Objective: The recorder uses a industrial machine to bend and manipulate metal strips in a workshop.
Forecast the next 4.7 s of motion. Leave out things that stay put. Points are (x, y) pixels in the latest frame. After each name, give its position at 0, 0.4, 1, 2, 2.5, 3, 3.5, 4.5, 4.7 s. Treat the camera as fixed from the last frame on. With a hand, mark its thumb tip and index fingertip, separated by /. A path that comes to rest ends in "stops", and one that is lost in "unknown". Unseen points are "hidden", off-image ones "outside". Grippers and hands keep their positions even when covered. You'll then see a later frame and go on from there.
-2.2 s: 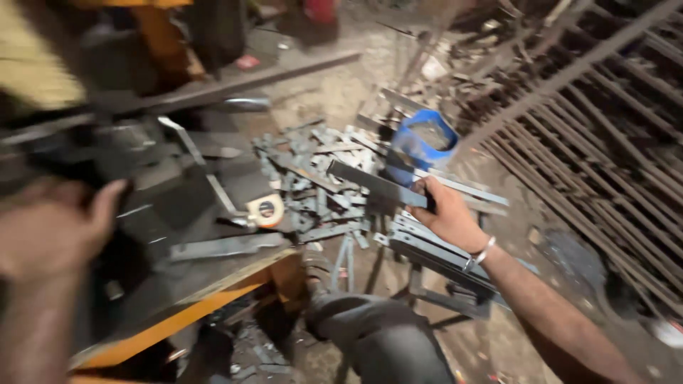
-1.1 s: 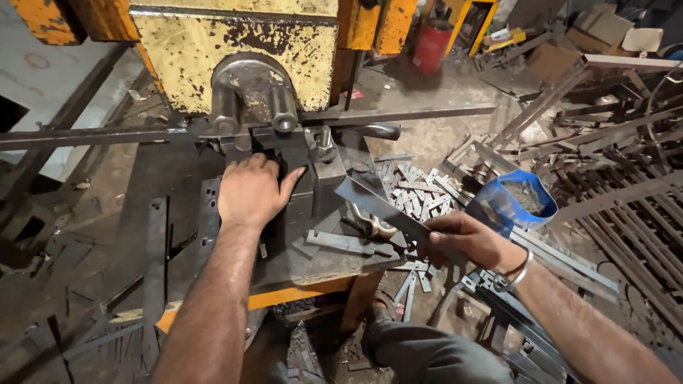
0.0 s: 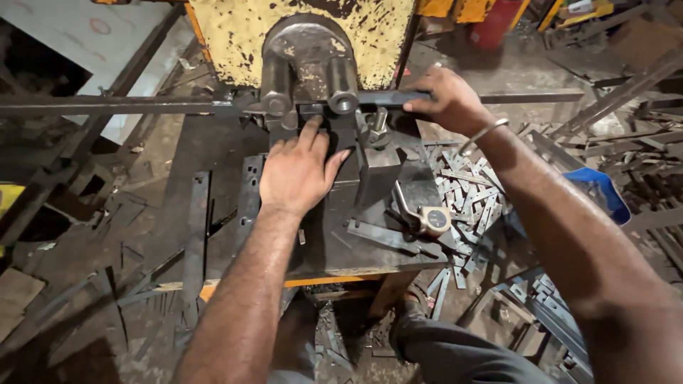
blue-gray flat steel strip: (374, 99) (352, 99) (352, 101) (348, 103) (350, 106) (367, 97) (369, 104) (365, 96) (382, 98)
left hand: (346, 154)/(322, 140) (346, 153)/(320, 136) (345, 151)/(312, 141) (346, 156)/(313, 147) (348, 151)/(314, 140) (349, 151)/(319, 147) (349, 152)/(319, 154) stops
right hand: (406, 108)/(406, 90) (389, 108)/(398, 96) (392, 108)/(404, 91) (386, 106)/(402, 99) (382, 104)/(393, 96) (381, 104)/(395, 93) (383, 104)/(396, 92) (392, 106)/(399, 90) (410, 114)/(408, 96)

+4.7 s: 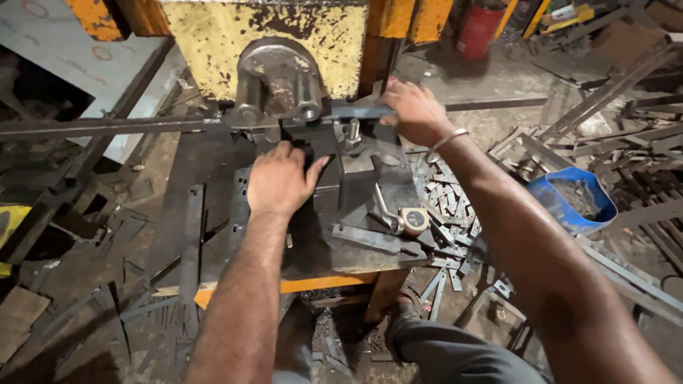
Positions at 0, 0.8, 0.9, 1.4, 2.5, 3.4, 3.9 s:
blue-gray flat steel strip: (357, 111) (472, 235) (466, 240) (452, 254) (385, 299) (407, 339) (412, 337)
left hand: (326, 161)/(298, 164) (316, 158)/(288, 164) (316, 158)/(288, 163) (315, 158)/(287, 162) (311, 157)/(290, 159) (397, 302)/(401, 267) (405, 301)/(409, 266)
right hand: (384, 124)/(382, 108) (504, 263)/(520, 240) (500, 270)/(516, 248) (480, 285)/(496, 261) (378, 335)/(385, 325) (419, 347)/(376, 376) (422, 345)/(380, 376)

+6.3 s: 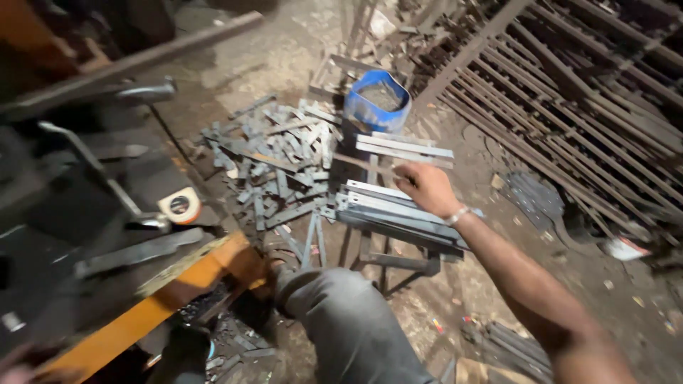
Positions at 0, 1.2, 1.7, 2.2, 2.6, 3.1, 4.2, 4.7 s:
rusty flat steel strip: (384, 172) outside outside outside outside outside outside outside
left hand: (37, 359)/(55, 342) outside outside outside outside outside outside outside
right hand: (396, 185)/(395, 179) outside (189, 348)/(189, 319) (191, 356)/(191, 328) (179, 371)/outside (182, 366)/outside (191, 356)/(148, 374) outside/(151, 368)

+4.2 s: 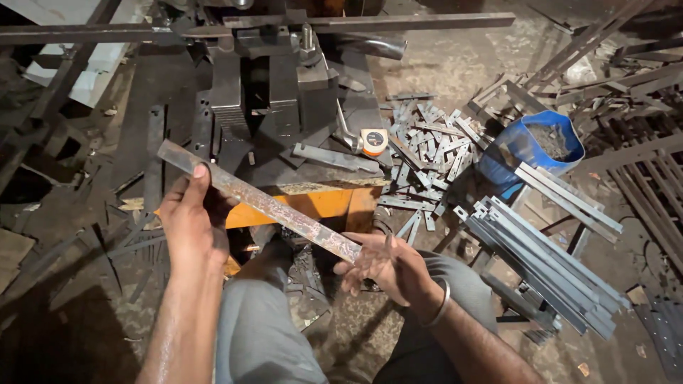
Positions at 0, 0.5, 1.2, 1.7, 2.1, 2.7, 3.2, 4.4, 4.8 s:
rusty flat steel strip: (267, 205) (264, 207) (413, 96) (305, 111) (294, 98) (315, 200) (306, 236) (312, 232) (320, 206)
left hand: (198, 167)/(206, 176) (204, 179)/(208, 178) (143, 219)/(156, 205) (149, 265)/(164, 255) (184, 255)/(198, 246) (242, 279)/(266, 263) (244, 284)/(265, 278) (250, 221)/(271, 233) (257, 210)/(274, 196)
right hand: (393, 239)/(343, 236) (363, 259)/(346, 234) (322, 133)/(326, 132) (317, 111)/(314, 117) (316, 120)/(309, 121) (324, 191)/(319, 196) (324, 221)/(306, 228) (352, 247)/(354, 227) (365, 230)/(357, 205)

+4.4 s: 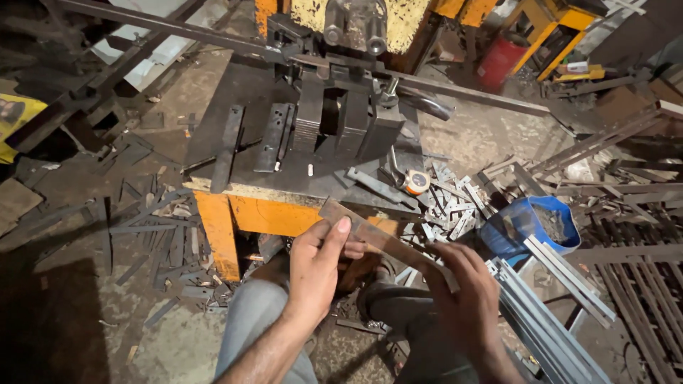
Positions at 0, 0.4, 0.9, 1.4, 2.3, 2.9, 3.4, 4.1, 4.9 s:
rusty flat steel strip: (390, 245) (395, 225) (424, 185) (457, 96) (399, 75) stops
left hand: (343, 223)/(351, 238) (355, 214)/(366, 207) (377, 172)/(381, 174) (378, 109)/(372, 96) (375, 105)/(357, 95) (377, 98)/(354, 94) stops
right hand: (422, 266)/(424, 250) (423, 257)/(418, 234) (463, 208)/(469, 190) (474, 112)/(478, 104) (423, 87)/(430, 77) (415, 88)/(425, 76) stops

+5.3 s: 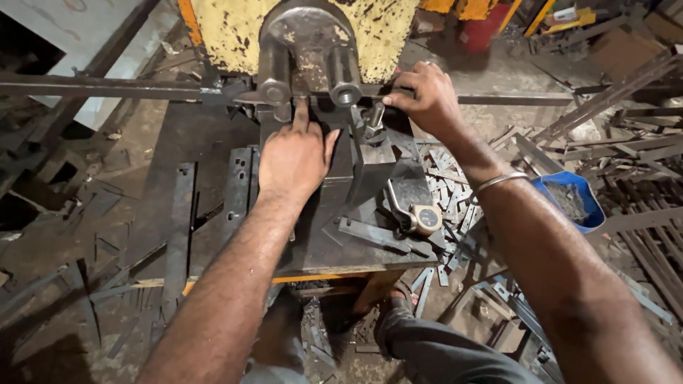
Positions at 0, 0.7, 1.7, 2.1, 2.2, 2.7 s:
rusty flat steel strip: (361, 92) (360, 92) (360, 96) (355, 96) (354, 97) (377, 94)
right hand: (385, 100)/(397, 87) (384, 102)/(396, 87) (381, 102)/(395, 89) (383, 102)/(395, 87) (387, 100)/(397, 86) (418, 111)/(424, 93)

